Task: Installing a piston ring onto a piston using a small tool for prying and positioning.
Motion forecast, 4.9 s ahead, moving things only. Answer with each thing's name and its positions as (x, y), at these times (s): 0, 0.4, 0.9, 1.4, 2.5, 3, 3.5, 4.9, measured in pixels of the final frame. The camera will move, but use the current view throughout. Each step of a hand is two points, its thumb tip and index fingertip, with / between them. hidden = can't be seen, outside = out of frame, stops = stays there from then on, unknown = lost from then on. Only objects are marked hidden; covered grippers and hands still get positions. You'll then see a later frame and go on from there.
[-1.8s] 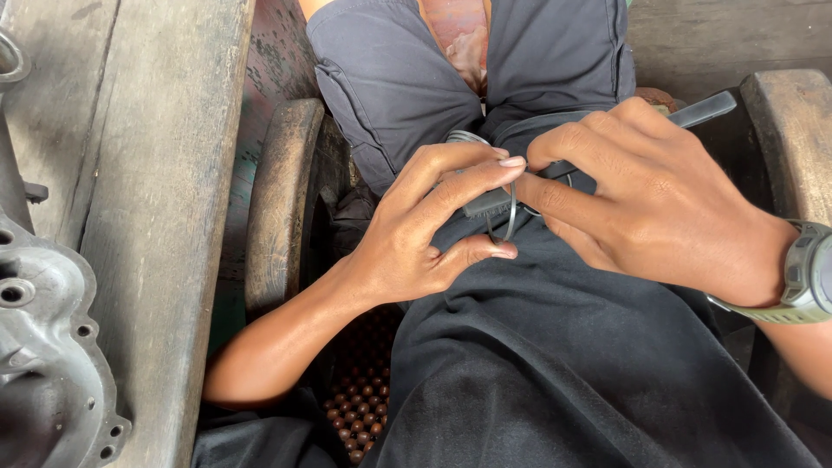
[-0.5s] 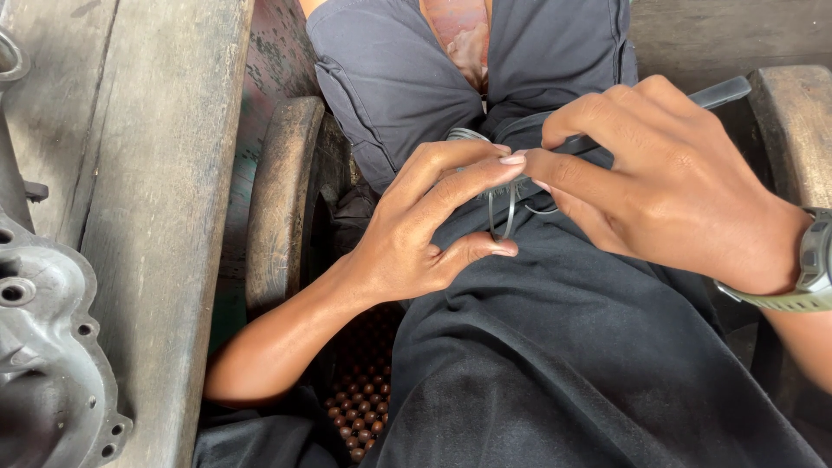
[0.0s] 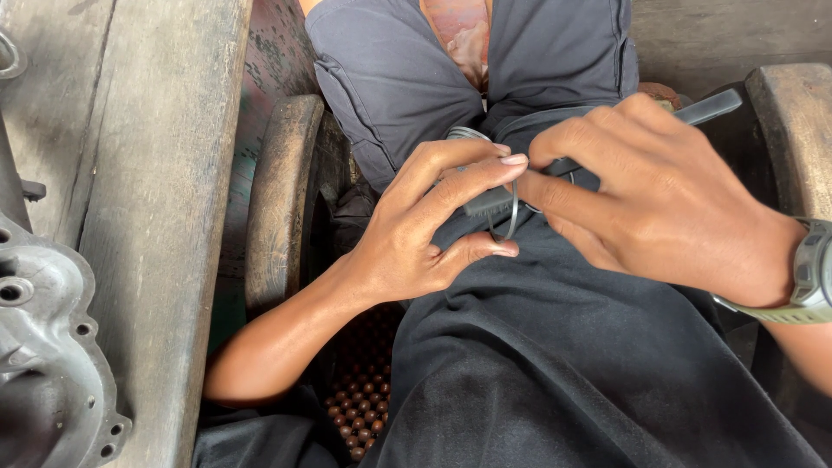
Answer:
right hand: (539, 183)/(522, 181) (537, 185)/(520, 181) (543, 177)/(534, 178) (546, 172)/(538, 179) (539, 178)/(529, 184) (538, 185)/(537, 167) (536, 180)/(537, 162) (538, 183)/(530, 162)

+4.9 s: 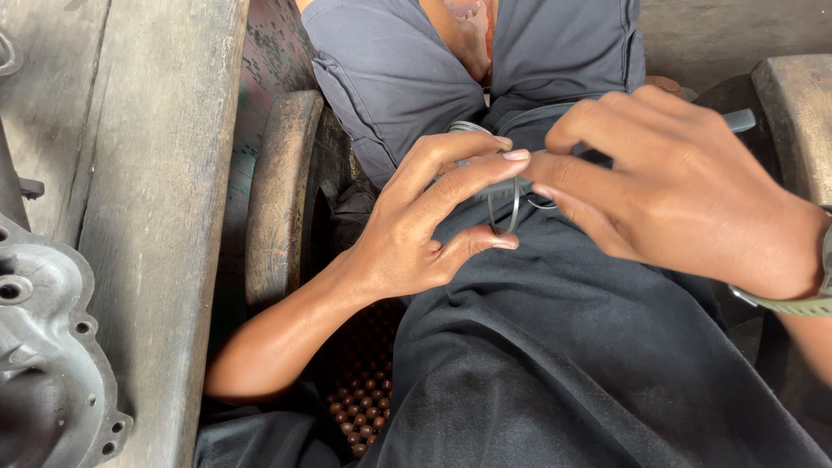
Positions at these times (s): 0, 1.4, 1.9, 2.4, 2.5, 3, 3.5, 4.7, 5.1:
right hand: (539, 179)/(531, 158) (548, 167)/(537, 159) (546, 185)/(536, 184) (553, 165)/(540, 158) (547, 172)/(532, 155) (540, 187)/(532, 172) (549, 168)/(540, 160) (539, 188)/(528, 171) (538, 191)/(532, 170)

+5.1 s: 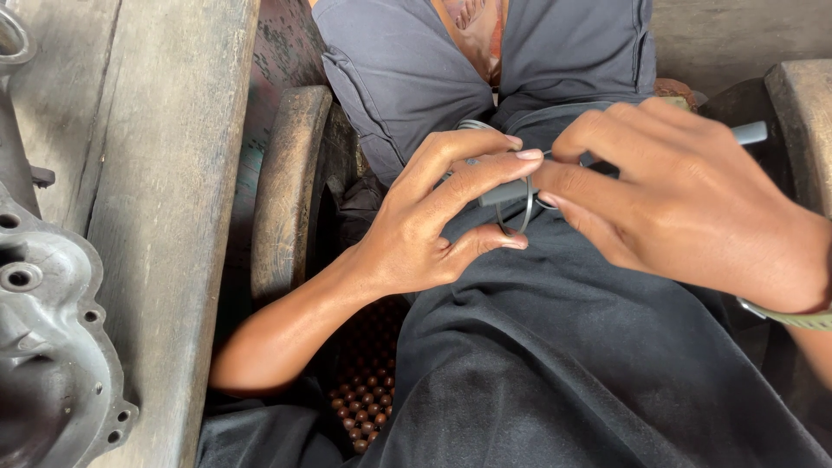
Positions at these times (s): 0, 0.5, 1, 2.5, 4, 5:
flat gray metal file: (620, 164) (636, 150) (617, 170) (603, 171) (637, 163) (630, 161)
right hand: (548, 191)/(543, 170) (563, 166)/(552, 160) (547, 191)/(540, 171) (559, 185)/(551, 181) (578, 157)/(565, 157) (569, 168)/(561, 166)

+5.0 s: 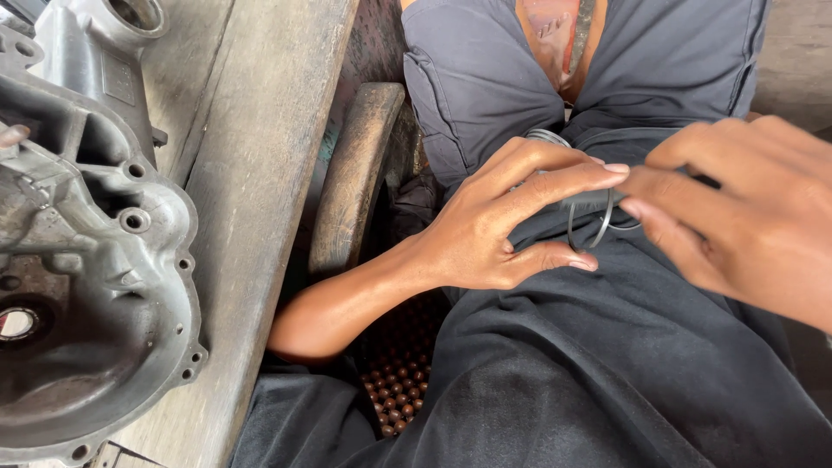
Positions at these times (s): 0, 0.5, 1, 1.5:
flat gray metal file: (702, 192) (712, 189) (682, 201) (715, 184)

